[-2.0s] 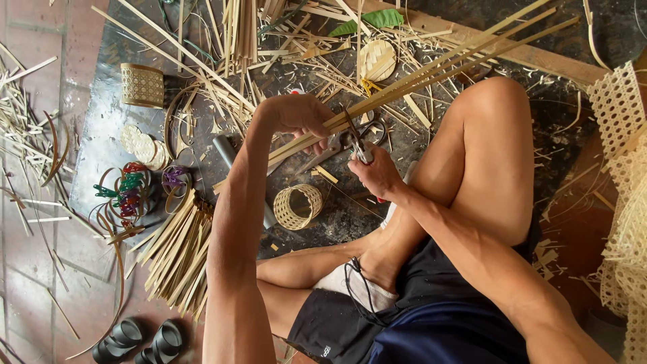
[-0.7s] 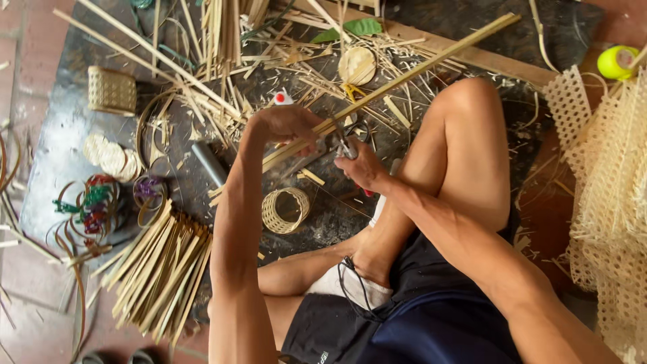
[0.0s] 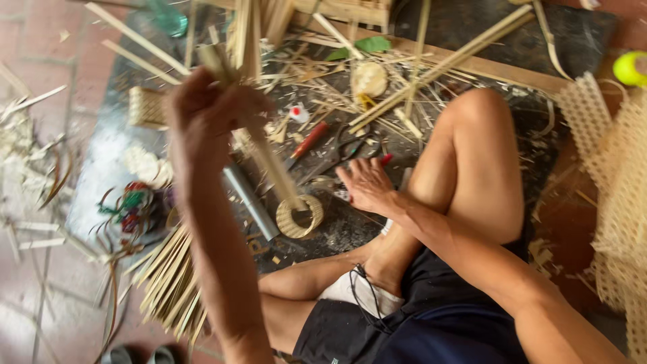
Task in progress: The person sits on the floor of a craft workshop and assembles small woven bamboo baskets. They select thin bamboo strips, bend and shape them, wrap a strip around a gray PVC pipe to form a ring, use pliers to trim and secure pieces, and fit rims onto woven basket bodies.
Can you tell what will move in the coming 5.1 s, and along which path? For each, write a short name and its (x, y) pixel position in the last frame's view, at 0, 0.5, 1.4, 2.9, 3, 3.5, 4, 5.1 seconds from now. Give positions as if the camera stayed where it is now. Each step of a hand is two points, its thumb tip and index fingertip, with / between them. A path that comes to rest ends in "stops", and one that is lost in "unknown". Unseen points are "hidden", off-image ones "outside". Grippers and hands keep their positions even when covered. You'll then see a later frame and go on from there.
bunch of long bamboo strips: (253, 136) (341, 152) (329, 184) (334, 180) (334, 176) (330, 168) hidden hidden
thin bamboo rim strip: hidden hidden hidden hidden hidden hidden (333, 172) (357, 171)
short flat bamboo strip: hidden hidden hidden hidden hidden hidden (338, 148) outside
short flat bamboo strip: hidden hidden (472, 37) (410, 4) (409, 4) hidden hidden hidden
left hand: (234, 83)/(244, 81) (317, 106)/(324, 103) (321, 178)/(314, 163) (346, 179)/(342, 170) (351, 175)/(348, 168) (328, 165)/(330, 160) (341, 174)/(339, 165) (378, 196)/(379, 187)
right hand: (352, 193)/(342, 167) (356, 180)/(357, 186) (467, 48)/(465, 52) (401, 33)/(409, 36) (402, 30)/(406, 34) (362, 182)/(361, 180) (366, 182)/(365, 182) (415, 22)/(426, 26)

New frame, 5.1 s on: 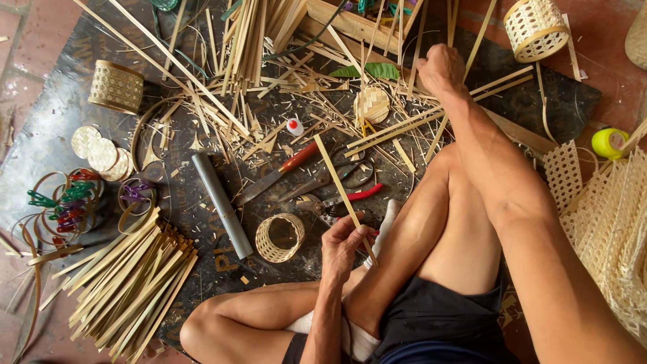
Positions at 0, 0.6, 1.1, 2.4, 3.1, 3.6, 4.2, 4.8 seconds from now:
thin bamboo rim strip: (344, 197) (348, 190) (354, 192) (382, 152) (408, 125) (392, 190) (426, 251) (407, 246)
short flat bamboo strip: (451, 25) (431, 38) (412, 23) hidden hidden hidden hidden hidden
gray PVC pipe: (221, 205) (221, 205) (221, 205) (221, 205) (199, 202) (286, 200) (321, 211) (346, 244)
left hand: (363, 227)/(364, 216) (366, 225)/(367, 214) (370, 235)/(372, 223) (305, 230)/(307, 222) (216, 208)/(210, 205) (287, 222)/(311, 212) (315, 229)/(341, 232) (333, 269)/(368, 265)
right hand: (419, 59)/(428, 65) (423, 52)/(423, 50) (409, 37)/(409, 29) (388, 140)/(381, 140) (423, 114)/(422, 119) (419, 178)/(418, 173) (456, 274)/(458, 244) (487, 172)/(478, 180)

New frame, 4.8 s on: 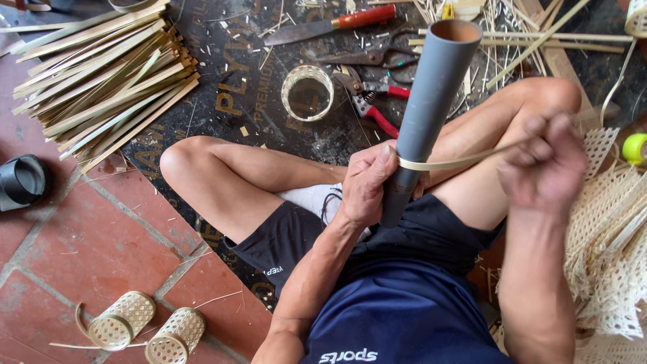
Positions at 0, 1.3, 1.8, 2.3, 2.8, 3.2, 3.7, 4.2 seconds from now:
thin bamboo rim strip: (455, 163) (427, 221) (436, 198) (445, 176) (443, 228) (431, 185) (390, 113) (490, 66)
gray PVC pipe: (427, 121) (492, 236) (461, 107) (485, 182) (496, 214) (464, 180) (424, 97) (201, 48)
left hand: (386, 149)/(416, 163) (423, 219)/(436, 206) (413, 126)/(426, 85) (417, 162)/(437, 142) (447, 178)/(474, 189) (407, 166)/(428, 182) (387, 133)/(369, 92) (212, 52)/(190, 46)
right hand: (567, 122)/(552, 127) (448, 181)/(448, 178) (444, 132)/(437, 115) (483, 203)/(477, 149) (474, 255)/(461, 218) (460, 173)/(436, 149) (410, 120)/(410, 115) (551, 54)/(505, 79)

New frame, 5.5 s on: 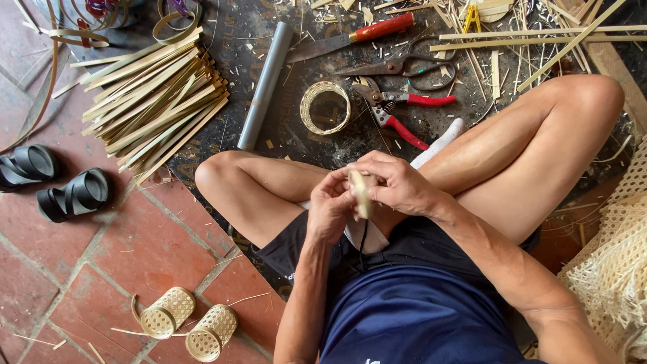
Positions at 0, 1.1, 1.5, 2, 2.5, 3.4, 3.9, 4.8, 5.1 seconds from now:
thin bamboo rim strip: (360, 193) (317, 205) (304, 199) (385, 197) (397, 195) (378, 185) (402, 140) (423, 118) (412, 133)
dark metal pliers: hidden hidden hidden hidden hidden (566, 166) (528, 117) (467, 180) (470, 181)
left hand: (354, 187)/(353, 171) (308, 215)/(301, 204) (301, 214)/(302, 203) (371, 200)/(382, 195) (378, 199)/(387, 196) (343, 190)/(351, 197) (374, 151)/(381, 155) (424, 157)/(420, 146) (402, 156)/(397, 155)
right hand: (364, 186)/(349, 167) (397, 143)/(398, 100) (399, 128)/(402, 109) (390, 200)/(389, 186) (409, 201)/(406, 192) (368, 236)/(376, 231) (507, 130)/(537, 130) (460, 204)/(461, 168) (471, 189)/(463, 167)

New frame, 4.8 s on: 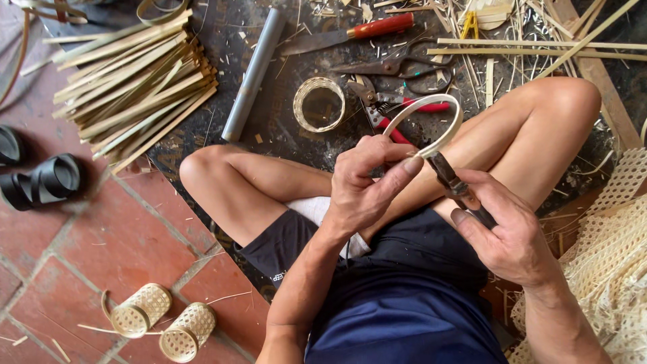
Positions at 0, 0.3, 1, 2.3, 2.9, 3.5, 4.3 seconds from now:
thin bamboo rim strip: (423, 125) (410, 139) (424, 189) (422, 214) (426, 213) (399, 248) (419, 213)
dark metal pliers: (460, 189) (462, 189) (471, 209) (469, 244) (467, 237) (483, 230) (478, 223)
left hand: (421, 165)/(418, 153) (400, 163)/(394, 161) (396, 183)/(403, 197) (392, 209)/(407, 183) (405, 219)/(413, 198) (414, 208)/(416, 198) (401, 197)/(410, 175)
right hand: (452, 212)/(455, 176) (463, 197)/(457, 176) (490, 223)/(462, 198) (489, 272)/(466, 259) (491, 263)/(467, 254) (492, 248)/(468, 239) (492, 255)/(484, 232)

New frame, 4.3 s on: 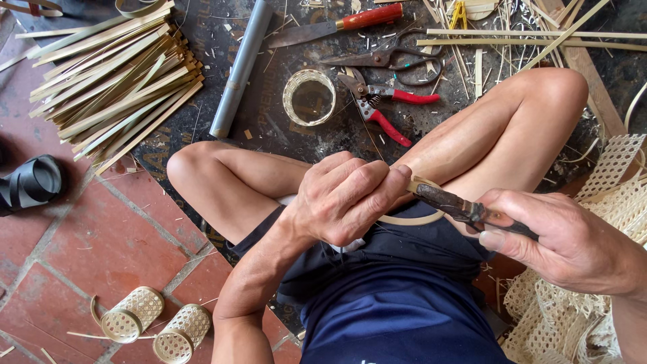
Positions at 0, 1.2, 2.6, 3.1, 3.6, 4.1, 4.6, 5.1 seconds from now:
thin bamboo rim strip: (412, 202) (371, 204) (312, 94) (314, 98) (314, 100) (313, 100) (315, 100) (318, 107)
left hand: (393, 187)/(402, 164) (354, 189)/(349, 179) (314, 126)/(318, 116) (320, 127)/(322, 116) (320, 130)/(320, 120) (320, 134)/(320, 122) (316, 142)/(317, 127) (314, 149)/(317, 127)
right hand: (484, 242)/(476, 220) (555, 152)/(563, 156) (339, 116)/(334, 113) (345, 120)/(335, 116) (343, 121)/(335, 116) (338, 123)/(327, 117) (340, 120)/(331, 120) (349, 127)/(334, 122)

